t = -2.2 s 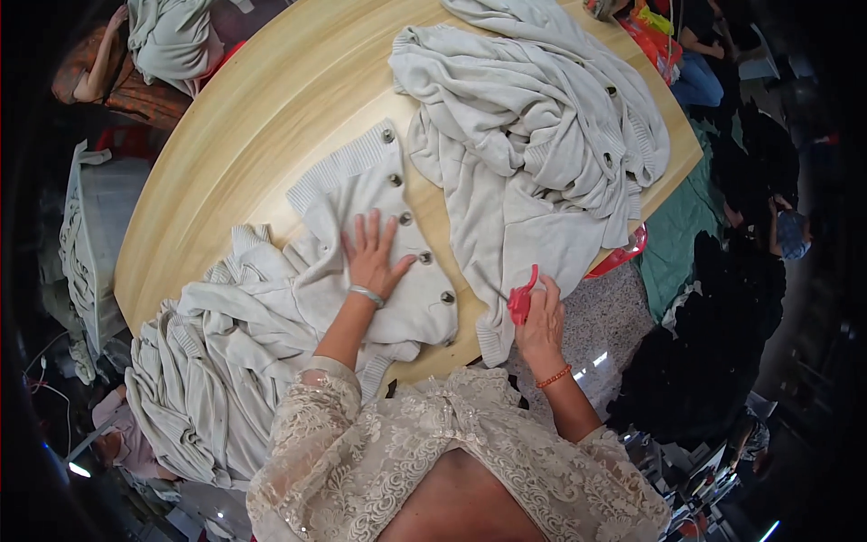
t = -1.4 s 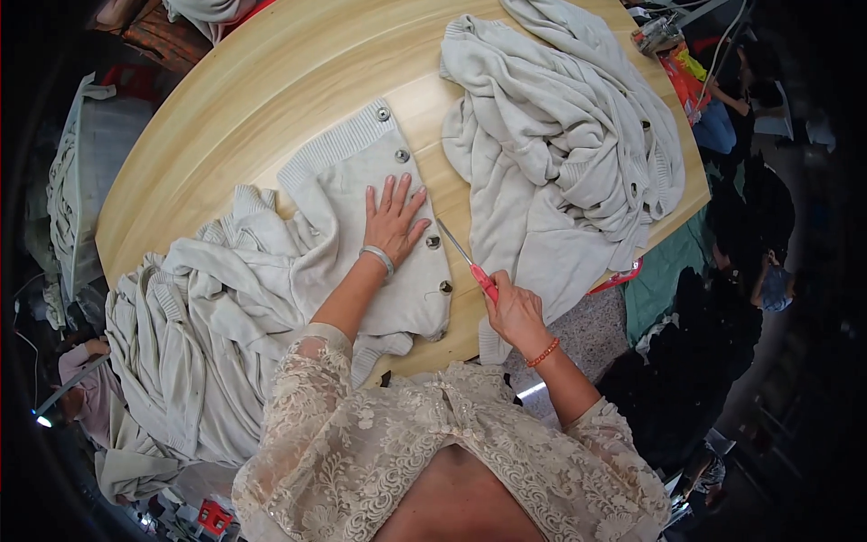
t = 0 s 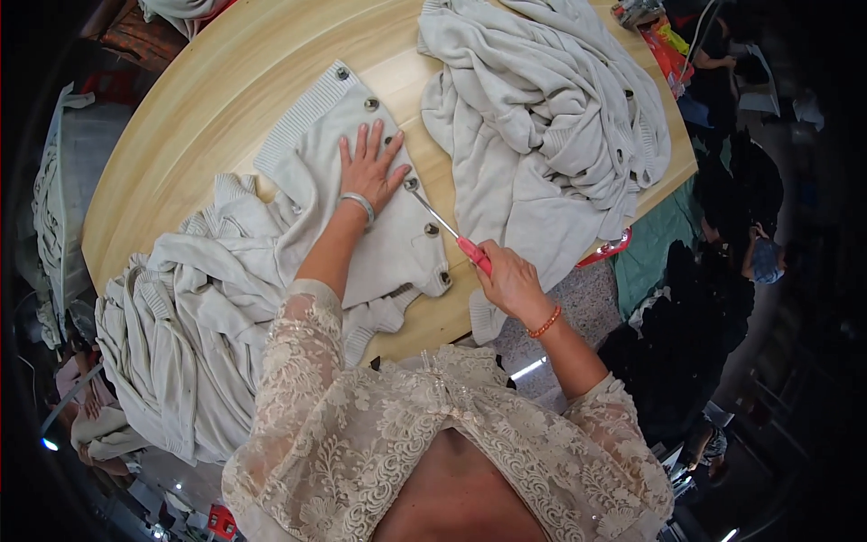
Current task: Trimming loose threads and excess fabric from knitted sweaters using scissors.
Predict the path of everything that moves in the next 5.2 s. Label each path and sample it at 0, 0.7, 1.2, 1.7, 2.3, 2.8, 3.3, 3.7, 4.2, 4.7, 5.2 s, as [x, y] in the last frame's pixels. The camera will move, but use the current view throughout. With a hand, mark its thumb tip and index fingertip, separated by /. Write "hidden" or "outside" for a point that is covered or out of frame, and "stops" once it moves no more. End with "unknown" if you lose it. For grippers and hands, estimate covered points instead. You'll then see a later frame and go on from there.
red tool with long metal nozzle: [469, 251] [467, 232] [493, 281] [507, 324] [495, 305] [470, 245] [485, 237] [423, 271] [396, 244] [331, 318] [317, 249]
light grey knitted cardigan: [332, 217] [332, 215] [325, 224] [335, 220] [341, 221] [330, 220] [318, 230] [311, 261] [278, 280] [320, 356] [210, 519]
left hand: [406, 168]/[401, 134] [429, 230]/[427, 198] [426, 214]/[422, 181] [442, 281]/[455, 259] [445, 282]/[457, 261] [447, 278]/[457, 257] [438, 280]/[454, 255] [370, 319]/[353, 302] [422, 324]/[344, 307] [395, 343]/[316, 313] outside/[176, 527]
right hand: [478, 265]/[485, 252] [475, 255]/[485, 245] [503, 299]/[511, 290] [517, 332]/[526, 328] [508, 322]/[517, 316] [476, 261]/[486, 256] [485, 251]/[502, 246] [434, 298]/[429, 275] [404, 298]/[393, 279] [366, 377]/[354, 369] [324, 285]/[333, 272]

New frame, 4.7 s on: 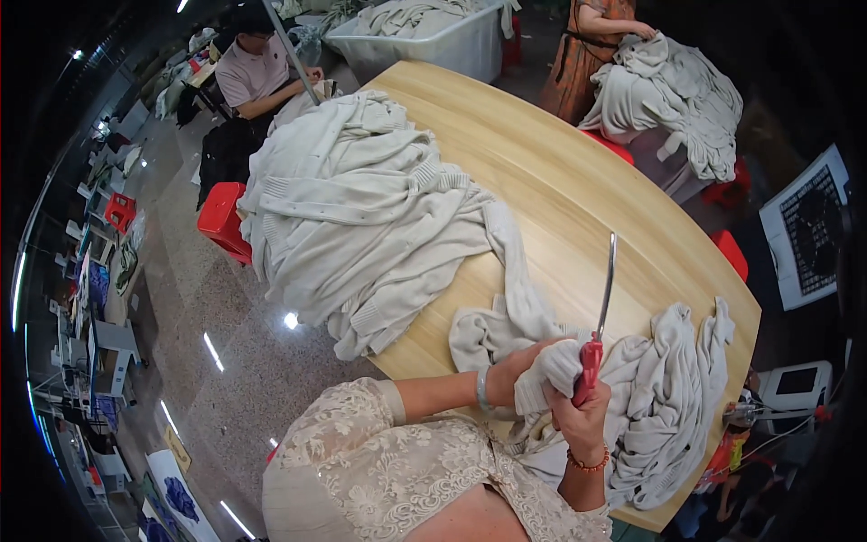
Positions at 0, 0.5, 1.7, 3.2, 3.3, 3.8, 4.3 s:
red tool with long metal nozzle: [591, 356] [559, 324] [643, 468] [473, 403] [469, 398] [427, 371] [490, 396]
light grey knitted cardigan: [531, 355] [239, 236] hidden hidden hidden hidden hidden
light grey knitted cardigan: [653, 406] [653, 406] [647, 409] [600, 393] [586, 371] [538, 360] [552, 355]
left hand: [550, 398]/[565, 344] [190, 192]/[210, 178] [645, 367]/[665, 360] [599, 321]/[596, 331] [589, 276]/[592, 272] [495, 250]/[496, 241] [497, 304]/[511, 284]
right hand: [549, 390]/[548, 380] [540, 337]/[539, 338] [631, 464]/[635, 472] [461, 418]/[468, 410] [455, 412]/[458, 405] [414, 380]/[420, 391] [478, 415]/[494, 410]

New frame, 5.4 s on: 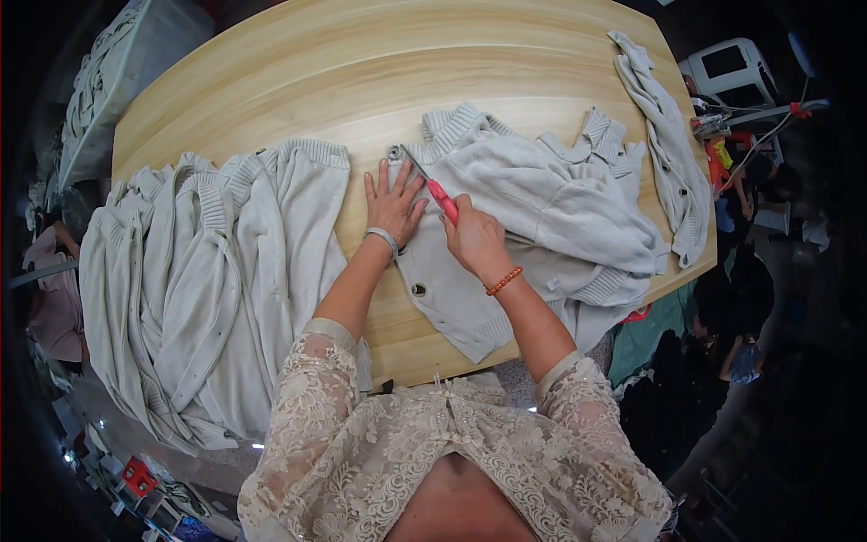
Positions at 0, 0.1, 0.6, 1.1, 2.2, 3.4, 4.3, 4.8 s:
red tool with long metal nozzle: [440, 196] [444, 210] [450, 222] [480, 255] [465, 281] [486, 378] [523, 347] [642, 214]
light grey knitted cardigan: [515, 217] [516, 216] [518, 216] [521, 217] [512, 209] [503, 235] [515, 227] [527, 233]
left hand: [425, 201]/[422, 177] [427, 198]/[424, 173] [431, 181]/[399, 132] [420, 209]/[417, 178] [417, 233]/[417, 200] [426, 348]/[434, 328] [416, 357]/[422, 340] [457, 126]/[436, 101]
right hand: [444, 218]/[458, 209] [448, 232]/[462, 223] [457, 244]/[470, 236] [489, 271]/[495, 254] [472, 302]/[481, 294] [506, 389]/[506, 377] [524, 364]/[529, 357] [617, 252]/[642, 226]

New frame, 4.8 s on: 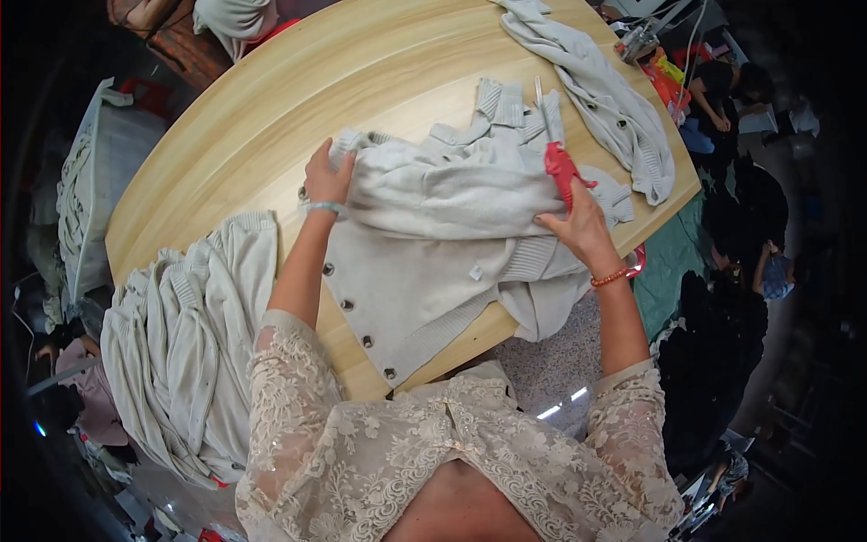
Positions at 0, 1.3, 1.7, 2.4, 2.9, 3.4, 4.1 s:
red tool with long metal nozzle: [558, 165] [517, 222] [478, 369] [517, 336] [488, 376] [464, 346] [510, 338]
light grey knitted cardigan: [440, 230] [402, 272] [395, 307] [396, 316] [385, 328] [374, 320] [379, 310]
left hand: [352, 155]/[330, 140] [315, 230]/[316, 214] [281, 305]/[283, 291] [292, 337]/[302, 305] [302, 307]/[302, 293] [274, 270]/[271, 264] [371, 251]/[356, 224]
right hand: [543, 216]/[564, 179] [504, 249]/[511, 236] [485, 382]/[489, 373] [510, 358]/[510, 339] [476, 391]/[487, 383] [469, 356]/[471, 349] [521, 342]/[527, 336]

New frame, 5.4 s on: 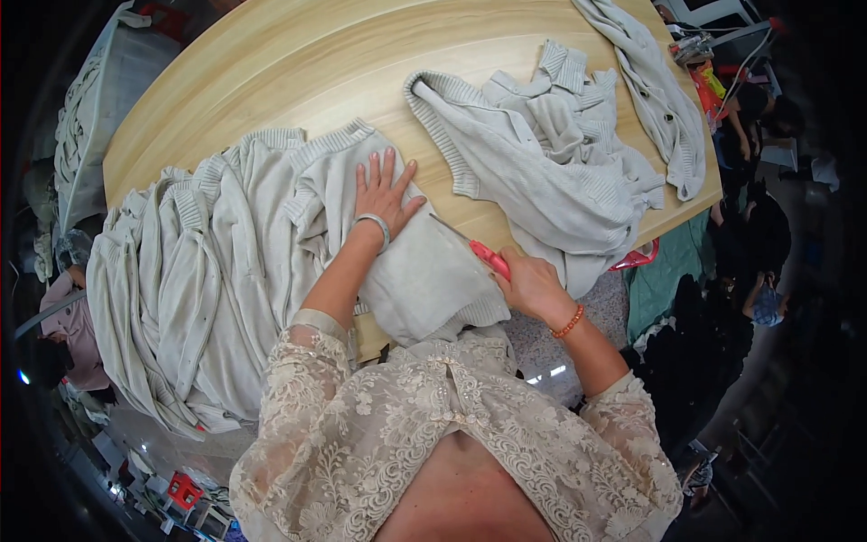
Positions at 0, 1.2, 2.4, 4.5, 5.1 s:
red tool with long metal nozzle: [486, 255] [497, 286] [529, 333] [454, 230] [577, 197]
light grey knitted cardigan: [400, 244] [392, 234] [394, 227] [79, 421] [102, 319]
left hand: [423, 198]/[412, 160] [454, 268]/[457, 231] [475, 299]/[494, 278] unknown
right hand: [493, 270]/[504, 259] [506, 308]/[516, 299] [532, 352]/[543, 344] [462, 242]/[462, 232] [579, 216]/[586, 220]

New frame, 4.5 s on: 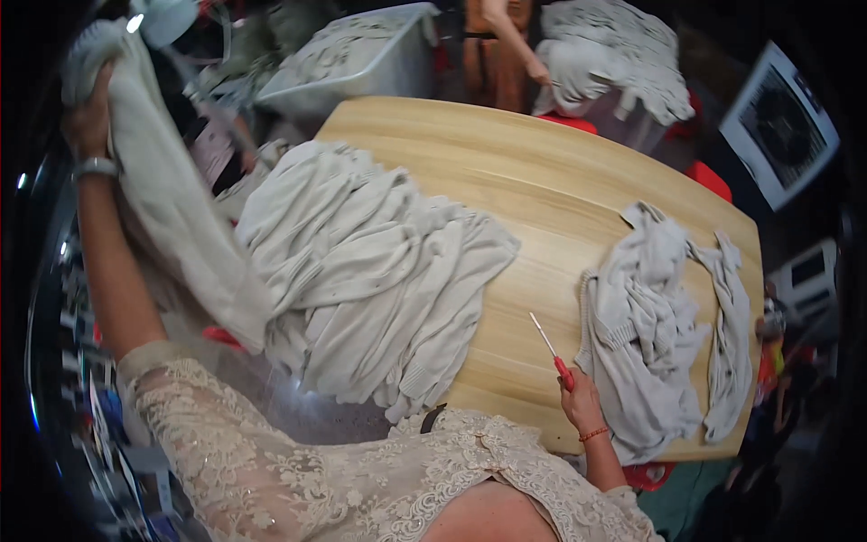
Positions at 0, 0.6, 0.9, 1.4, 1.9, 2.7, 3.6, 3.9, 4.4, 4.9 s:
red tool with long metal nozzle: [562, 370] [645, 389] [677, 333] [668, 329] [582, 360] [554, 341] [584, 364] [576, 371] [550, 305] [542, 286]
light grey knitted cardigan: [176, 203] [280, 194] [341, 209] stops
light grey knitted cardigan: [634, 318] [634, 318] [634, 318] [637, 283] [650, 266] [578, 304] [596, 299] [600, 293] [592, 288] [592, 284]
left hand: [106, 72]/[98, 71] [309, 172]/[284, 160] [537, 210]/[530, 207] [631, 272]/[621, 272] [551, 187]/[556, 193] [504, 269]/[491, 246] [511, 232]/[521, 231] [523, 264]/[522, 235] [525, 307]/[527, 277] [526, 307]/[527, 278]
right hand: [562, 380]/[565, 375] [640, 401]/[642, 408] [658, 341]/[668, 349] [658, 350]/[662, 350] [586, 388]/[593, 377] [549, 359]/[554, 356] [585, 379]/[596, 373] [580, 383]/[591, 370] [554, 320]/[561, 314] [547, 304]/[556, 300]

